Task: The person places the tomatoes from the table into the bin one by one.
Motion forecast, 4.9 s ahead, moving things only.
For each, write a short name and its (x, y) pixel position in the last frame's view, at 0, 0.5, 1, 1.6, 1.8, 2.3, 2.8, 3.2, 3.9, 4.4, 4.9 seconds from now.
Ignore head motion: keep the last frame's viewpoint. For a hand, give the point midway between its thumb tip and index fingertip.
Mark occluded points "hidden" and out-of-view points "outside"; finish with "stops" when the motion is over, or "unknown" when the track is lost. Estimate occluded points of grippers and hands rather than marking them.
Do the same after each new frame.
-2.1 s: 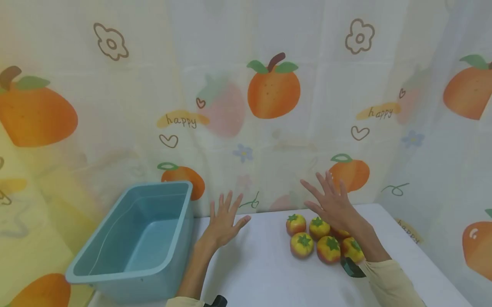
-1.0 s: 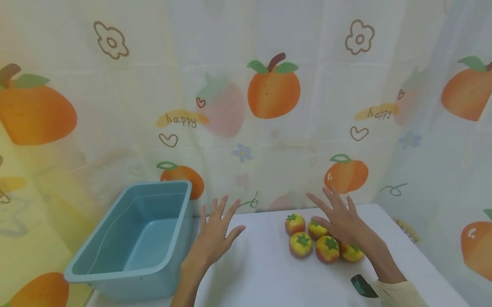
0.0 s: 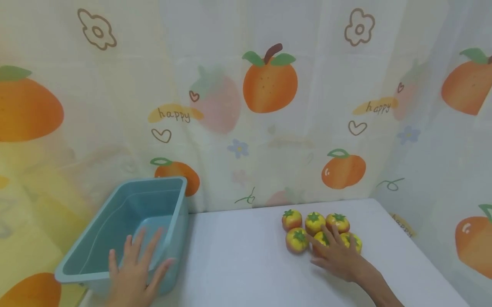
light blue plastic bin: (131, 237) (131, 237) (130, 236) (163, 233) (186, 230) (219, 226) (235, 222) stops
left hand: (164, 241) (148, 244) (146, 273) (178, 272) (200, 271) (244, 260) (263, 250) (268, 252) (252, 256) (253, 260) (256, 254)

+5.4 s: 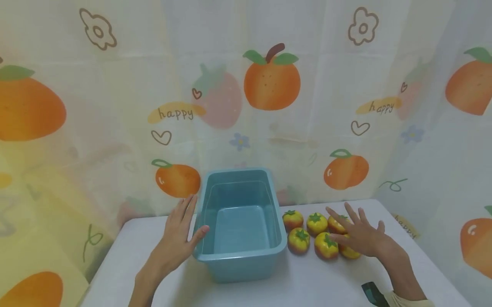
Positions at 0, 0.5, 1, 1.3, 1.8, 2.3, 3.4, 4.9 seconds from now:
yellow-red tomato: (351, 249) (351, 249) (351, 249) (351, 249) (351, 249) (351, 249) (348, 244) (347, 214)
left hand: (200, 210) (197, 197) (206, 199) stops
right hand: (323, 221) (344, 210) (339, 216) (339, 217) (348, 240) (345, 246) (346, 248) (341, 216)

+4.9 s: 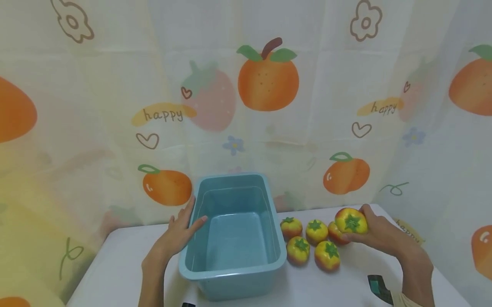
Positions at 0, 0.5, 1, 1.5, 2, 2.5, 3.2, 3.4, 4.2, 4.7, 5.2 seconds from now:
yellow-red tomato: (351, 223) (337, 211) (316, 208) (283, 213) (222, 256) stops
right hand: (343, 224) (328, 212) (309, 210) (276, 211) (267, 214) (276, 210) (300, 201) (306, 200) (321, 199) (329, 201) (333, 203)

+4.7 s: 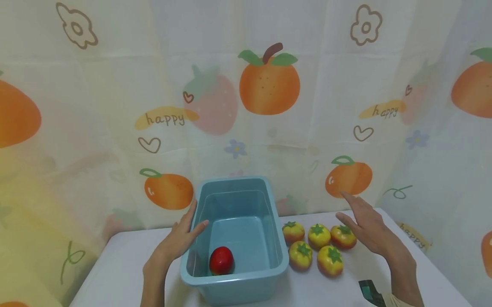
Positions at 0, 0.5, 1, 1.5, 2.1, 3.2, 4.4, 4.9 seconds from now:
yellow-red tomato: (344, 237) (344, 237) (344, 237) (344, 237) (344, 237) (342, 236) (346, 233) (339, 212)
right hand: (332, 204) (335, 207) (339, 214) (340, 224) (339, 231) (337, 237) (340, 235) (335, 216)

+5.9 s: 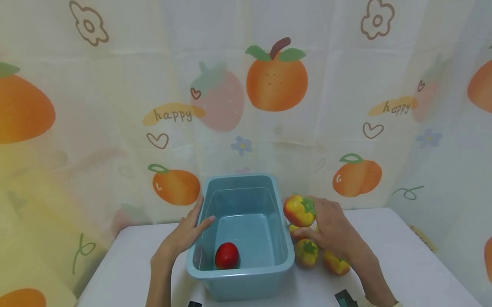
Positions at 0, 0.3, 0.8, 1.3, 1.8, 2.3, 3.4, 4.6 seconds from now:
yellow-red tomato: (300, 211) (263, 235) (261, 244) stops
right hand: (293, 215) (270, 221) (281, 215) (293, 215) (310, 219) (321, 228) (330, 241) (333, 257)

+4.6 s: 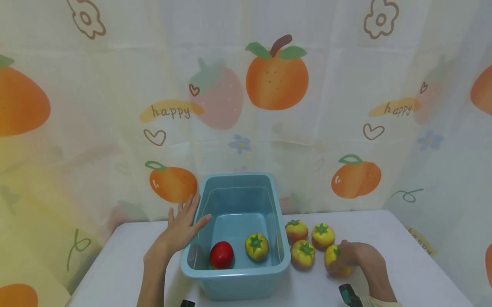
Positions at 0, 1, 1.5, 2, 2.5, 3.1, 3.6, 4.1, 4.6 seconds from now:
yellow-red tomato: (337, 259) (334, 231) (304, 213) (270, 221) (260, 258) stops
right hand: (330, 258) (324, 236) (290, 215) (264, 221) (290, 206) (308, 205) (321, 202) (318, 224) (315, 233)

